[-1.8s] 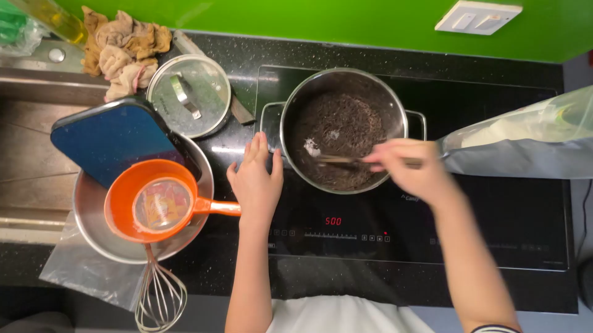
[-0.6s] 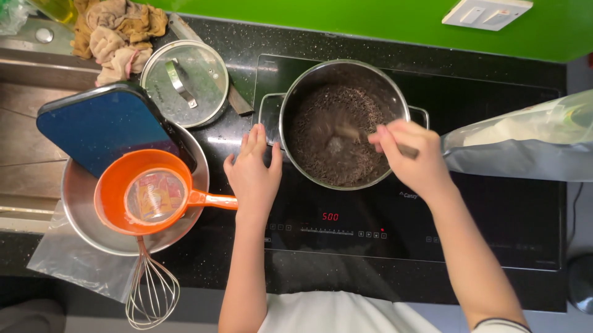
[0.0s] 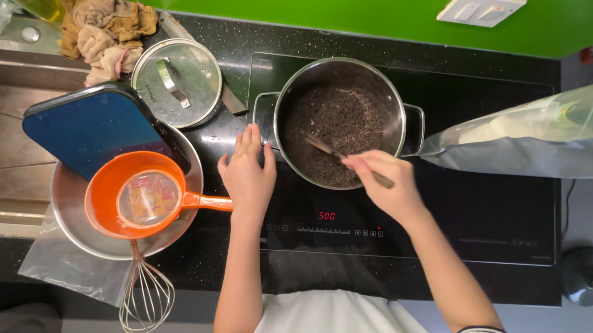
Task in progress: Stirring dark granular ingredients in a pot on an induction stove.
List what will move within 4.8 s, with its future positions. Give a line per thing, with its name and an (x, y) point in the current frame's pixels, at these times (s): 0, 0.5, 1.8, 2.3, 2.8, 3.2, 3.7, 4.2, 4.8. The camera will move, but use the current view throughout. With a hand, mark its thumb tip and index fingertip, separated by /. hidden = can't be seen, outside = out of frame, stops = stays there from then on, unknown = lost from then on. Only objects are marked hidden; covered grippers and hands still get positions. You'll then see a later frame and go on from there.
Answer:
pair of brown wooden chopsticks: (347, 160) (389, 145) (395, 124) (354, 147) (384, 130) (381, 153) (359, 158) (382, 118) (377, 161)
right hand: (355, 161)/(348, 161) (407, 143)/(395, 145) (393, 119)/(394, 124) (357, 125)/(347, 141) (381, 116)/(378, 127) (382, 128)/(375, 145) (374, 137)/(365, 150) (394, 118)/(387, 123) (384, 159)/(376, 163)

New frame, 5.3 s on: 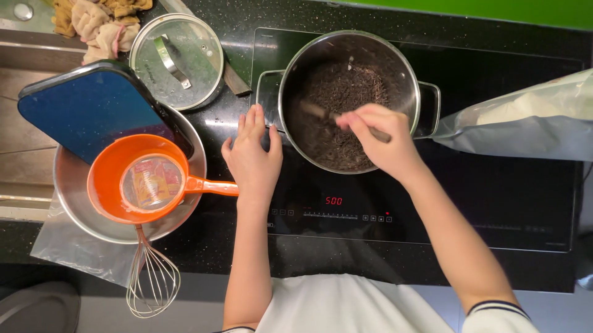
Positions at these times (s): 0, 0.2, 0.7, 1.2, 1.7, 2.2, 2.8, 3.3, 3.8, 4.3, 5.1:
pair of brown wooden chopsticks: (343, 121) (373, 146) (392, 98) (387, 139) (396, 115) (377, 142) (347, 116) (408, 125) (371, 100) (397, 141) (396, 163)
right hand: (349, 117)/(340, 121) (372, 131)/(367, 144) (396, 94)/(389, 97) (396, 134)/(388, 137) (406, 110)/(397, 114) (384, 136)/(374, 141) (349, 101)/(340, 116) (405, 112)/(403, 124) (374, 100)/(366, 101) (411, 138)/(402, 143) (402, 162)/(393, 163)

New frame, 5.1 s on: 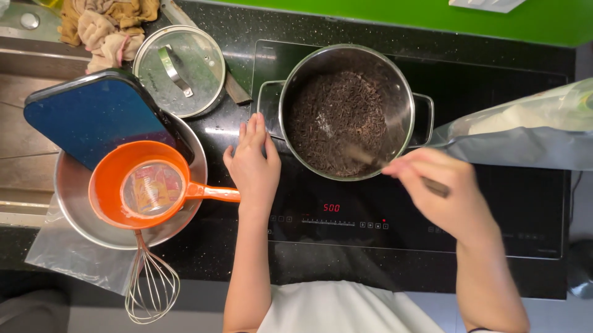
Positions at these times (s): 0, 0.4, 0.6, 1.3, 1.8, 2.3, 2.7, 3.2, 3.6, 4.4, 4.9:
pair of brown wooden chopsticks: (394, 170) (354, 162) (381, 122) (346, 110) (392, 147) (391, 101) (377, 158) (370, 151) (417, 126) (388, 153) (378, 108)
right hand: (400, 169)/(391, 170) (366, 151)/(356, 161) (391, 117)/(380, 121) (354, 87)/(343, 104) (386, 140)/(388, 153) (392, 94)/(386, 102) (384, 151)/(378, 157) (379, 151)/(370, 150) (426, 122)/(418, 123) (397, 148)/(387, 155) (386, 113)/(378, 107)

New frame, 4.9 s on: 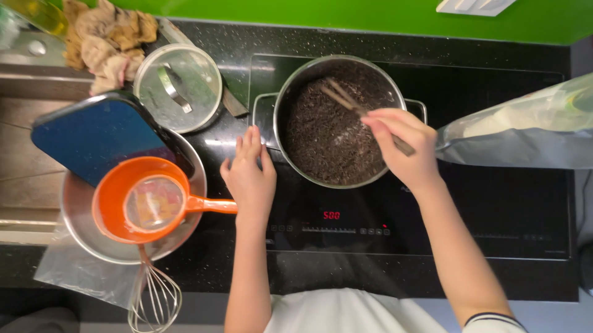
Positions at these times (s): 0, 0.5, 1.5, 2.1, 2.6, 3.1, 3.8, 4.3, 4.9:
pair of brown wooden chopsticks: (366, 117) (376, 163) (363, 178) (391, 133) (375, 163) (385, 121) (372, 164) (346, 133) (376, 173)
right hand: (374, 121)/(367, 116) (381, 162)/(373, 160) (379, 172)/(369, 172) (398, 131)/(390, 130) (371, 146)/(367, 160) (405, 106)/(386, 118) (382, 156)/(369, 161) (351, 127)/(342, 133) (385, 153)/(375, 166)

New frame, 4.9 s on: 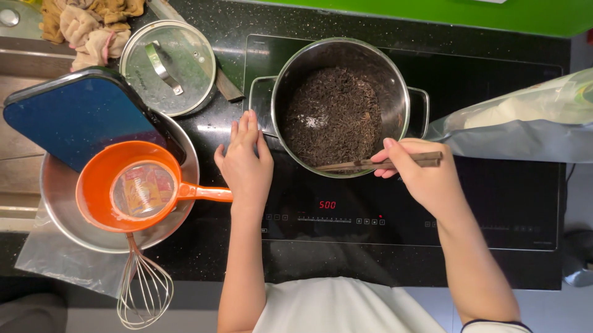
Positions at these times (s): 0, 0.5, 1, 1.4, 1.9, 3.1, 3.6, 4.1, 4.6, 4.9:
pair of brown wooden chopsticks: (378, 164) (386, 113) (399, 149) (346, 139) (372, 114) (400, 103) (369, 151) (371, 148) (395, 106) (361, 161)
right hand: (388, 144)/(377, 156) (397, 93)/(383, 105) (400, 134)/(396, 146) (349, 123)/(339, 140) (365, 112)/(364, 115) (418, 87)/(397, 100) (372, 145)/(363, 149) (375, 130)/(365, 144) (401, 103)/(395, 105) (368, 155)/(358, 158)

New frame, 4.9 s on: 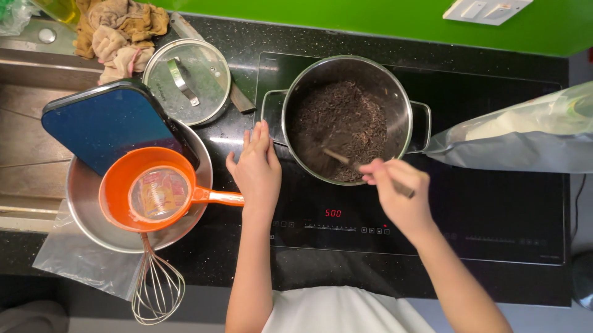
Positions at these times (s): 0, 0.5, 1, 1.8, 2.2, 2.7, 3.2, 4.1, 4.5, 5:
pair of brown wooden chopsticks: (367, 171) (380, 168) (395, 120) (352, 146) (373, 140) (401, 163) (359, 130) (350, 149) (372, 141) (401, 163)
right hand: (374, 165)/(364, 168) (388, 145)/(379, 159) (412, 103)/(395, 116) (358, 154)/(349, 151) (373, 140)/(369, 146) (401, 141)/(397, 160) (365, 119)/(355, 129) (356, 151)/(347, 150) (375, 133)/(368, 141) (401, 142)/(393, 154)

